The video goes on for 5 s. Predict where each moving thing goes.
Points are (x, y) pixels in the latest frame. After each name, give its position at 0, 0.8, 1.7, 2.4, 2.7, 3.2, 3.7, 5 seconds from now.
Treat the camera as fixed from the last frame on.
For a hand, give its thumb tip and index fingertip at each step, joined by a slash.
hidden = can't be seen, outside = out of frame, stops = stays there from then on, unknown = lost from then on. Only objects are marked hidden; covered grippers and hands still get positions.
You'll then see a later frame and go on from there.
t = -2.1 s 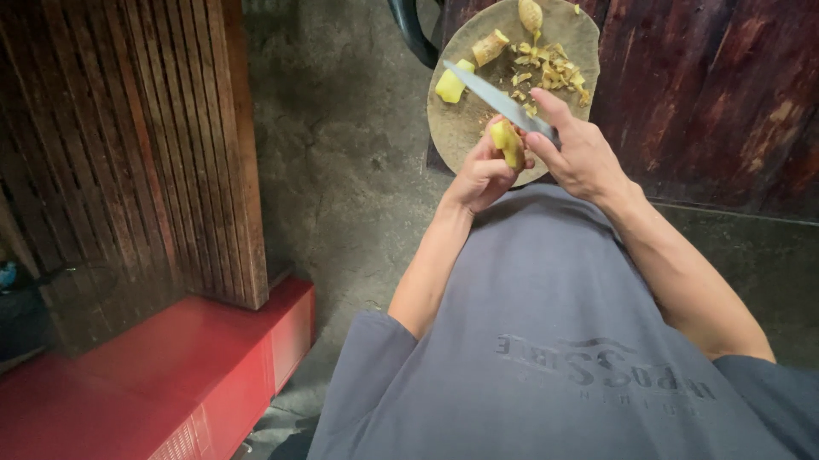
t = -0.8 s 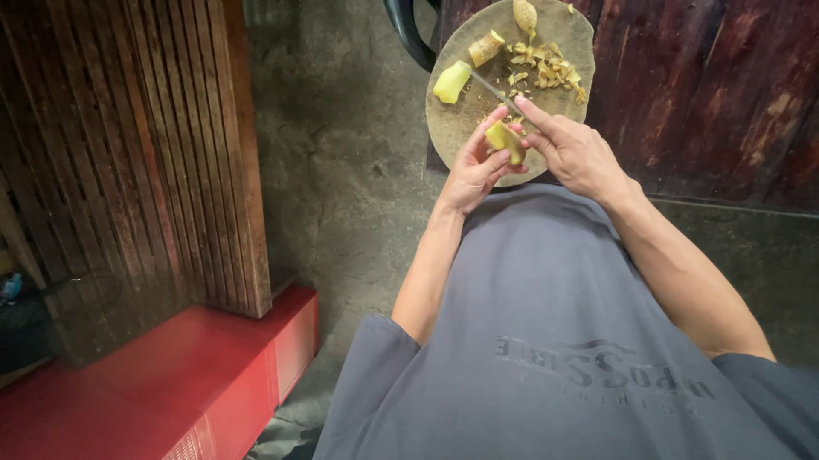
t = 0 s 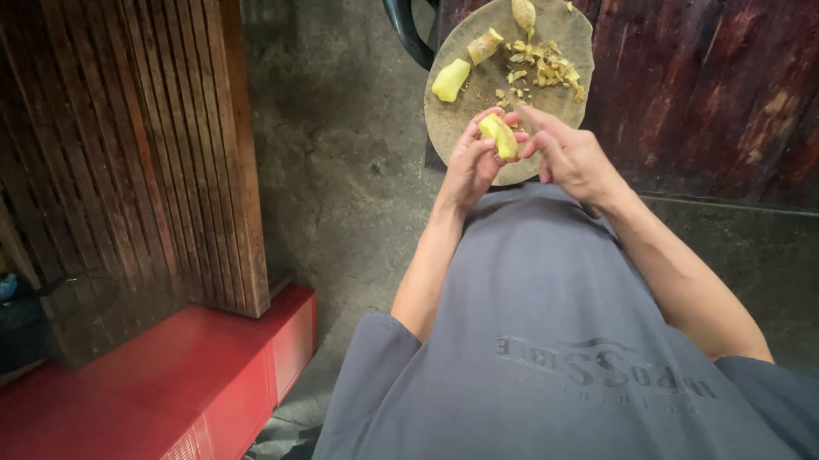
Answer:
kitchen knife with wooden handle: (522, 115) (510, 145) (507, 141) (515, 158) (518, 162) (518, 145) (522, 162) (522, 149)
partly peeled ginger piece: (499, 138) (497, 130) (506, 156) (492, 137) (494, 139) (515, 165) (505, 140) (517, 172)
left hand: (496, 140)/(500, 107) (504, 150)/(495, 107) (513, 159)/(509, 130) (499, 152)/(489, 115) (505, 154)/(490, 113) (523, 167)/(519, 138) (507, 155)/(506, 116) (514, 164)/(522, 142)
right hand: (538, 132)/(520, 109) (514, 155)/(509, 114) (507, 158)/(505, 120) (514, 172)/(506, 130) (517, 176)/(510, 135) (519, 160)/(515, 120) (520, 174)/(516, 127) (520, 161)/(520, 127)

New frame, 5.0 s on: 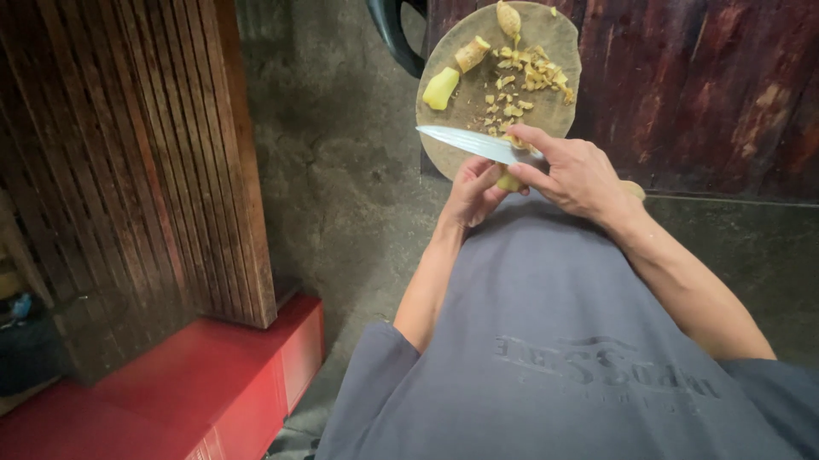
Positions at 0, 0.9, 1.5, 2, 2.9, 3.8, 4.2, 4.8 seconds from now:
kitchen knife with wooden handle: (512, 153) (516, 155) (517, 146) (526, 159) (521, 133) (520, 161) (516, 148) (518, 154)
partly peeled ginger piece: (509, 175) (493, 134) (508, 135) (505, 142) (520, 164) (496, 143) stops
left hand: (506, 167)/(513, 145) (507, 160)/(482, 110) (519, 162)/(502, 120) (517, 173)/(501, 120) (526, 179)/(510, 126) (493, 160)/(490, 123) (500, 162)/(494, 120) (490, 162)/(489, 123)
right hand: (510, 165)/(510, 131) (514, 167)/(509, 125) (511, 159)/(522, 131) (522, 170)/(517, 127) (522, 149)/(521, 120) (515, 172)/(510, 126) (512, 161)/(507, 119) (516, 166)/(506, 123)

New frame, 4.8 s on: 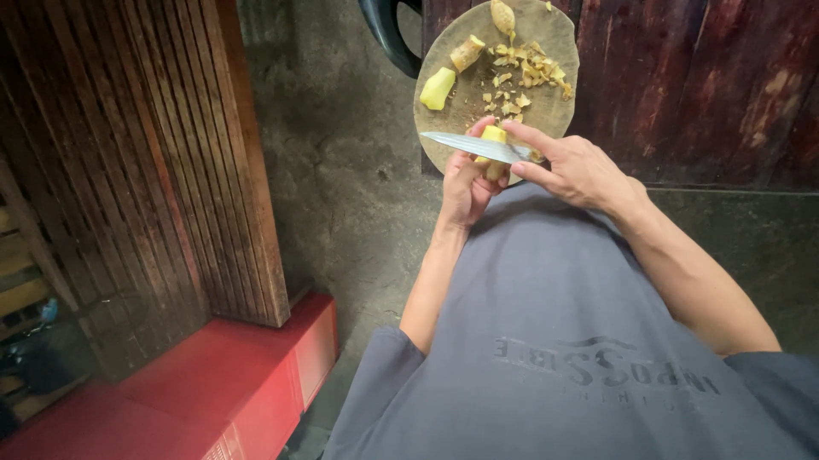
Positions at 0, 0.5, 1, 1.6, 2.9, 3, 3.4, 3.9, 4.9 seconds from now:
kitchen knife with wooden handle: (516, 153) (512, 132) (521, 155) (526, 123) (500, 122) (512, 106) (508, 111) (497, 148) (481, 146)
partly peeled ginger piece: (493, 144) (500, 155) (491, 142) (493, 151) (472, 154) (477, 144) (488, 137) (487, 120) (481, 127)
left hand: (489, 162)/(488, 123) (495, 168)/(490, 126) (500, 167)/(491, 123) (492, 152)/(468, 133) (451, 103)/(470, 127) (449, 103)/(470, 122) (467, 130)/(469, 127) (480, 139)/(468, 110) (491, 153)/(464, 118)
right hand: (513, 166)/(503, 122) (514, 144)/(505, 106) (519, 165)/(507, 125) (533, 114)/(527, 102) (519, 135)/(501, 110) (525, 126)/(513, 112) (512, 126)/(504, 128) (495, 163)/(502, 102) (483, 161)/(490, 108)

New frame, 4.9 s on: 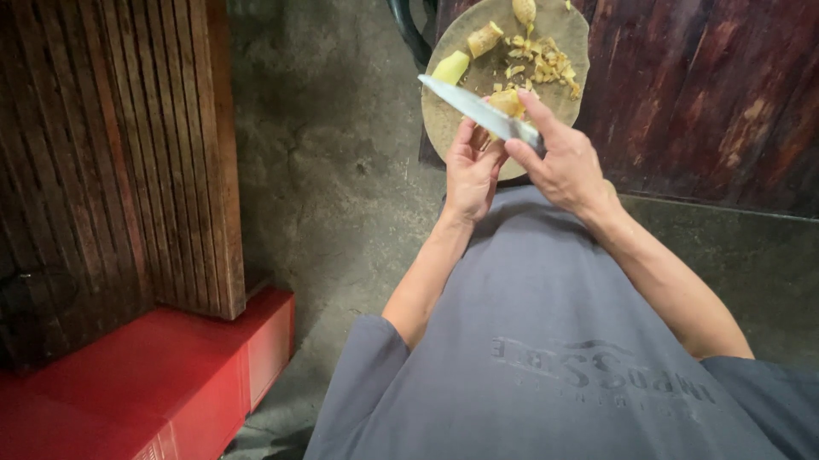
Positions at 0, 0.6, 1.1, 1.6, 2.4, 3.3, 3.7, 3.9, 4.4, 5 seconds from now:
kitchen knife with wooden handle: (505, 126) (512, 110) (506, 126) (509, 98) (498, 122) (496, 116) (520, 85) (502, 124) (505, 108) (519, 94)
partly peeled ginger piece: (504, 109) (503, 126) (498, 104) (506, 130) (498, 108) (504, 109) (491, 114) (491, 109) (495, 121) (487, 115)
left hand: (511, 137)/(487, 98) (515, 144)/(490, 104) (496, 132)/(483, 99) (517, 138)/(511, 114) (498, 135)/(498, 136) (498, 132)/(498, 127) (495, 129)/(487, 105) (494, 126)/(485, 102) (506, 133)/(496, 111) (483, 126)/(477, 110)
right hand: (507, 143)/(520, 88) (510, 129)/(520, 91) (503, 141)/(513, 92) (501, 114)/(516, 81) (496, 137)/(507, 84) (491, 130)/(511, 91) (528, 104)/(535, 73) (496, 139)/(509, 86) (503, 122)/(511, 94) (525, 108)/(525, 73)

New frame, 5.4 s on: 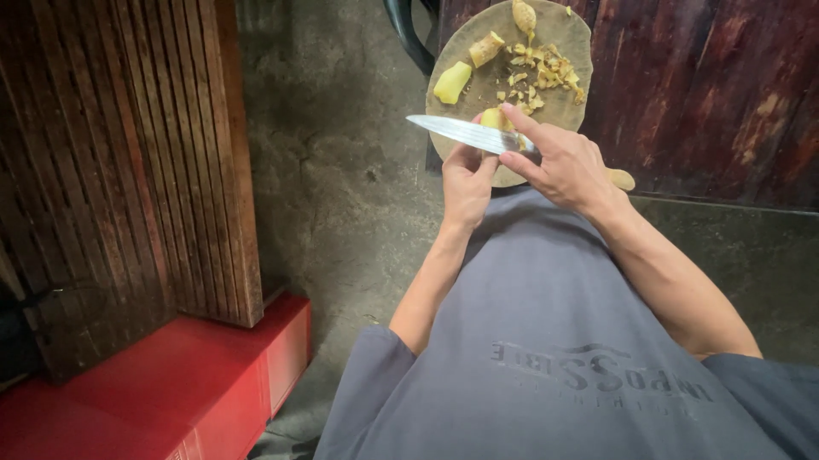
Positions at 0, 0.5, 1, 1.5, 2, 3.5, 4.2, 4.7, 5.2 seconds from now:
kitchen knife with wooden handle: (507, 142) (511, 137) (524, 106) (506, 132) (504, 120) (507, 136) (528, 94) (509, 135) (530, 102)
left hand: (497, 144)/(480, 114) (508, 148)/(508, 137) (496, 148)/(487, 118) (501, 139)/(484, 110) (506, 133)/(496, 112) (506, 140)/(478, 107) (501, 140)/(477, 111) stops
right hand: (503, 155)/(506, 107) (509, 150)/(513, 112) (535, 124)/(529, 95) (505, 146)/(506, 99) (503, 133)/(504, 99) (508, 148)/(509, 103) (538, 110)/(536, 73) (510, 146)/(508, 103) (532, 115)/(541, 67)

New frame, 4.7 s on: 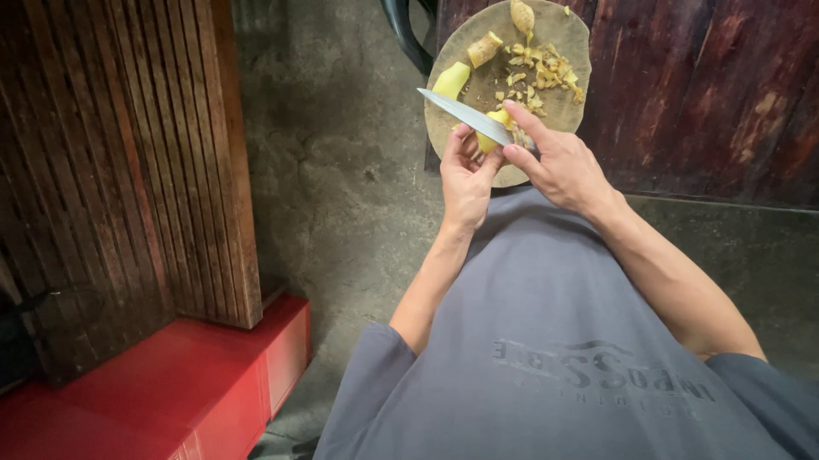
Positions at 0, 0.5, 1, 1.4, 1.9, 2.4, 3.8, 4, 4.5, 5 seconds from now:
kitchen knife with wooden handle: (507, 137) (527, 104) (501, 147) (519, 98) (506, 125) (507, 143) (509, 157) (502, 155) (502, 162) (585, 122)
partly peeled ginger piece: (494, 129) (492, 132) (491, 135) (495, 136) (492, 139) (495, 129) (469, 168) (467, 170) (458, 171) (439, 187)
left hand: (505, 145)/(481, 117) (500, 146)/(480, 115) (495, 147)/(486, 119) (499, 147)/(493, 123) (502, 148)/(498, 128) (486, 140)/(491, 140) (462, 132)/(468, 158) (462, 133)/(469, 158) (451, 136)/(459, 158) (430, 151)/(442, 175)
right hand: (508, 148)/(506, 104) (530, 117)/(539, 69) (498, 160)/(493, 118) (522, 116)/(521, 80) (507, 139)/(504, 108) (512, 156)/(502, 112) (529, 104)/(521, 109) (494, 139)/(503, 116) (533, 190)/(528, 164) (613, 150)/(641, 154)

